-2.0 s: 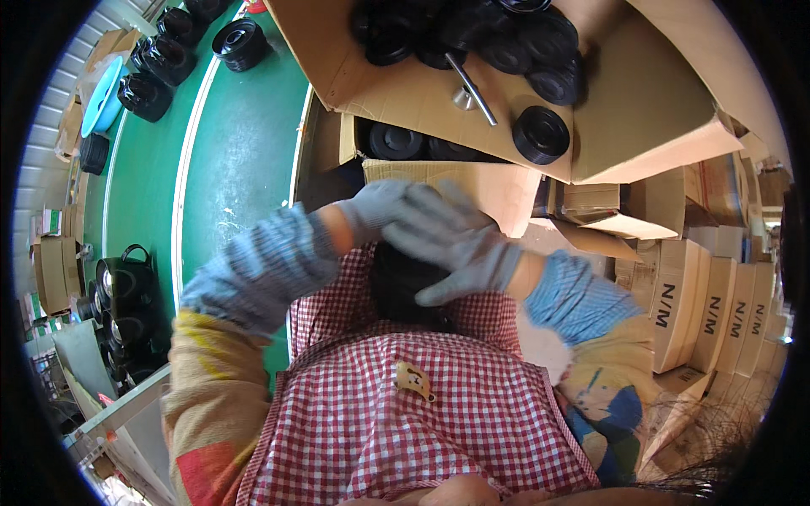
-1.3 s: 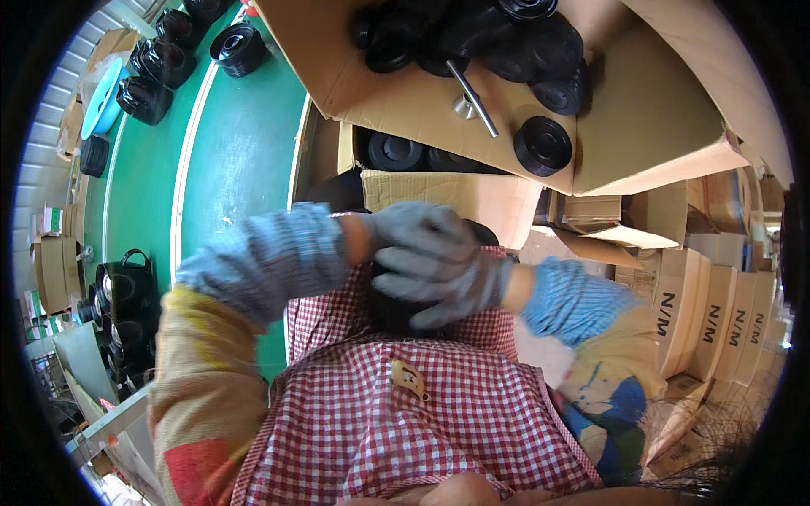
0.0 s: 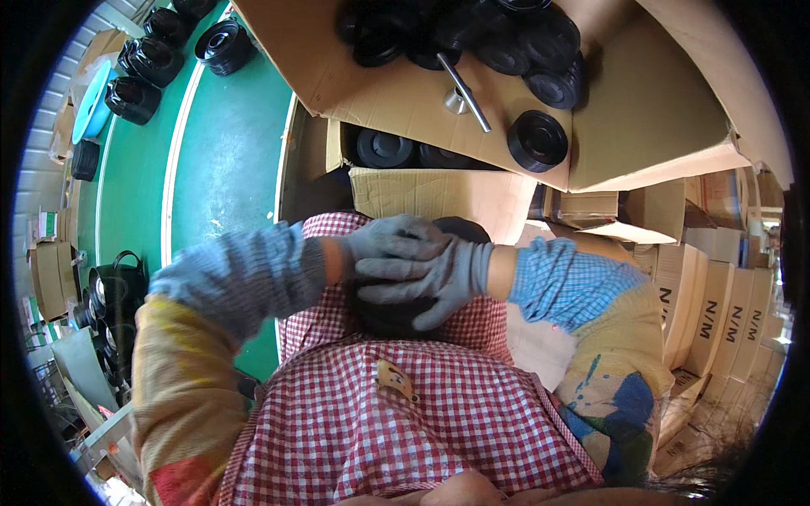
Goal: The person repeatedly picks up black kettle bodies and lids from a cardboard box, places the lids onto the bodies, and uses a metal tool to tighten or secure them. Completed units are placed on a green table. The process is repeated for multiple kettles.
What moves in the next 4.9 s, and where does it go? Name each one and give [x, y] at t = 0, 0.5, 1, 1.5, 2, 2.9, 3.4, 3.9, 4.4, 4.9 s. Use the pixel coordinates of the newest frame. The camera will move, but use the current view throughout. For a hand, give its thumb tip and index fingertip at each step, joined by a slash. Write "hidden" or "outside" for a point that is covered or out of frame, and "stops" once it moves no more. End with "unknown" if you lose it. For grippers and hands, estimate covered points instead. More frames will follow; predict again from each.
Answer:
black kettle body: [402, 301] [405, 297] [400, 286] [406, 291] [429, 246] [124, 148] [198, 133] [389, 302] [385, 317] [383, 316]
round black lid: [408, 278] [409, 273] [410, 268] [411, 263] [513, 274] hidden hidden hidden hidden hidden
left hand: [418, 263]/[431, 257] [417, 242]/[428, 233] [422, 253]/[427, 239] [340, 156]/[347, 149] [360, 305]/[383, 301] [142, 160]/[125, 168] [210, 198]/[195, 191] [350, 331]/[356, 279] [387, 355]/[386, 323] [353, 339]/[331, 281]
right hand: [410, 316]/[371, 277] [404, 324]/[358, 300] [408, 320]/[359, 296] [403, 241]/[406, 194] [531, 262]/[505, 187] [436, 216]/[433, 203] [259, 199]/[237, 116] [408, 337]/[406, 300] [407, 346]/[398, 321] [410, 337]/[399, 300]

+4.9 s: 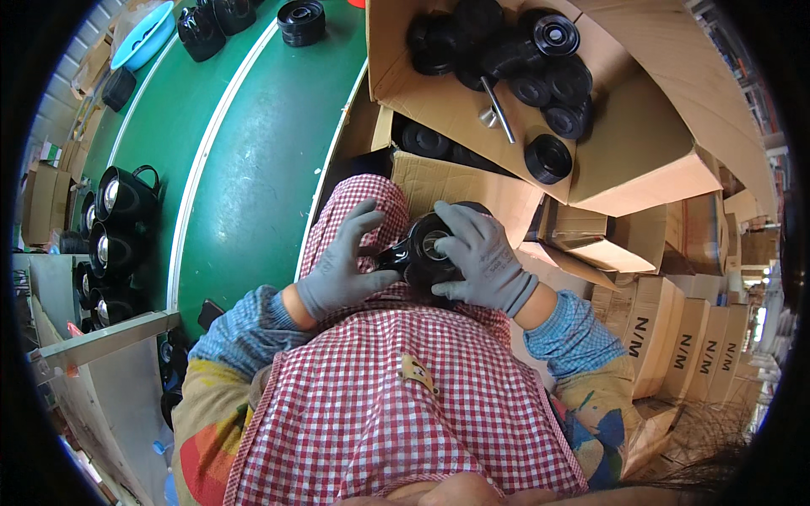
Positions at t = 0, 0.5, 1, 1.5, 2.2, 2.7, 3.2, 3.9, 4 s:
black kettle body: [428, 257] [266, 109] [171, 74] [179, 63] stops
black kettle body: [127, 199] [127, 199] [127, 199] [119, 192] [390, 196] [446, 276] [465, 242] stops
round black lid: [549, 157] [549, 157] [549, 157] [549, 157] [549, 157] [549, 157] [548, 156] [486, 206] [486, 207]
left hand: [396, 277]/[385, 221] [219, 137]/[229, 120] [175, 74]/[171, 83] [140, 182]/[120, 184] [331, 207]/[339, 195] [391, 230]/[427, 230] [392, 153]/[406, 138] [460, 206]/[472, 187] [461, 206]/[478, 186]
right hand: [443, 287]/[443, 245] [471, 210]/[472, 176] [459, 237]/[462, 217] [445, 230]/[443, 209] [455, 183]/[462, 130] [458, 253]/[465, 230] [534, 174]/[539, 164] [513, 215]/[487, 201] [514, 215]/[485, 205]

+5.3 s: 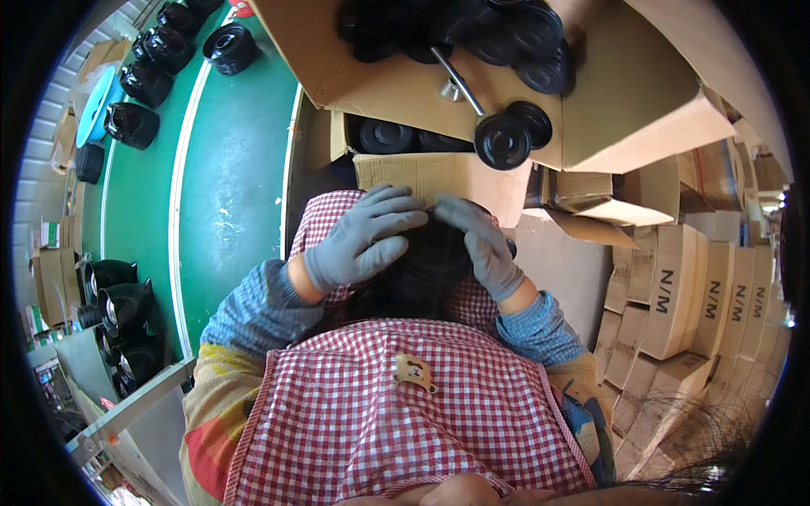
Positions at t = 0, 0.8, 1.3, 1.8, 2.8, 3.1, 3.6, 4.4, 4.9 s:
black kettle body: [415, 278] [422, 285] [415, 286] [411, 285] [409, 278] [399, 276] [402, 267] [401, 275] [403, 276]
round black lid: [428, 247] [428, 254] [423, 256] [418, 250] [415, 249] [405, 252] hidden hidden hidden
left hand: [409, 251]/[429, 229] [397, 229]/[409, 225] [392, 236]/[405, 229] [419, 272]/[415, 190] [405, 237]/[401, 181] [437, 212]/[439, 206] [458, 224]/[458, 216] [454, 246]/[454, 234] [436, 256]/[448, 243]
right hand: [461, 238]/[440, 219] [446, 248]/[432, 227] [448, 238]/[434, 222] [442, 258]/[421, 212] [432, 301]/[416, 237] [381, 311]/[349, 244] [392, 305]/[360, 251] [400, 306]/[360, 266] [430, 308]/[379, 282]

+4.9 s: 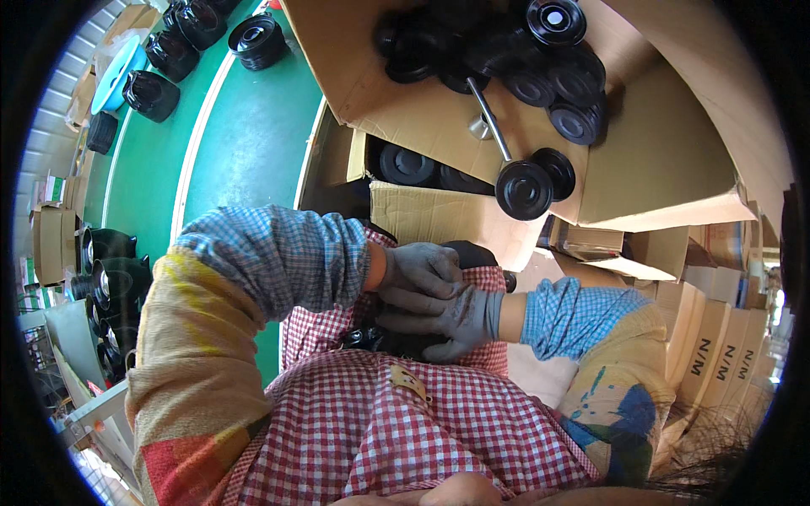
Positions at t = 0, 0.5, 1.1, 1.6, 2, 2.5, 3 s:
black kettle body: [405, 324] [420, 320] [290, 310] [113, 155] [119, 151] [122, 144] [122, 144]
black kettle body: [108, 247] [108, 247] [108, 247] [108, 247] [108, 247] [101, 250] [198, 174]
round black lid: hidden [432, 286] [361, 341] hidden hidden hidden hidden
left hand: [439, 299]/[452, 285] [361, 209]/[366, 222] [269, 266]/[305, 280] [144, 153]/[142, 154] [144, 150]/[137, 151] [102, 232]/[98, 231] [189, 235]/[176, 218]
right hand: [427, 353]/[381, 325] [426, 284]/[422, 236] [364, 343]/[330, 331] [424, 248]/[422, 226] [437, 242]/[433, 224] [433, 250]/[432, 232] [420, 269]/[413, 231]

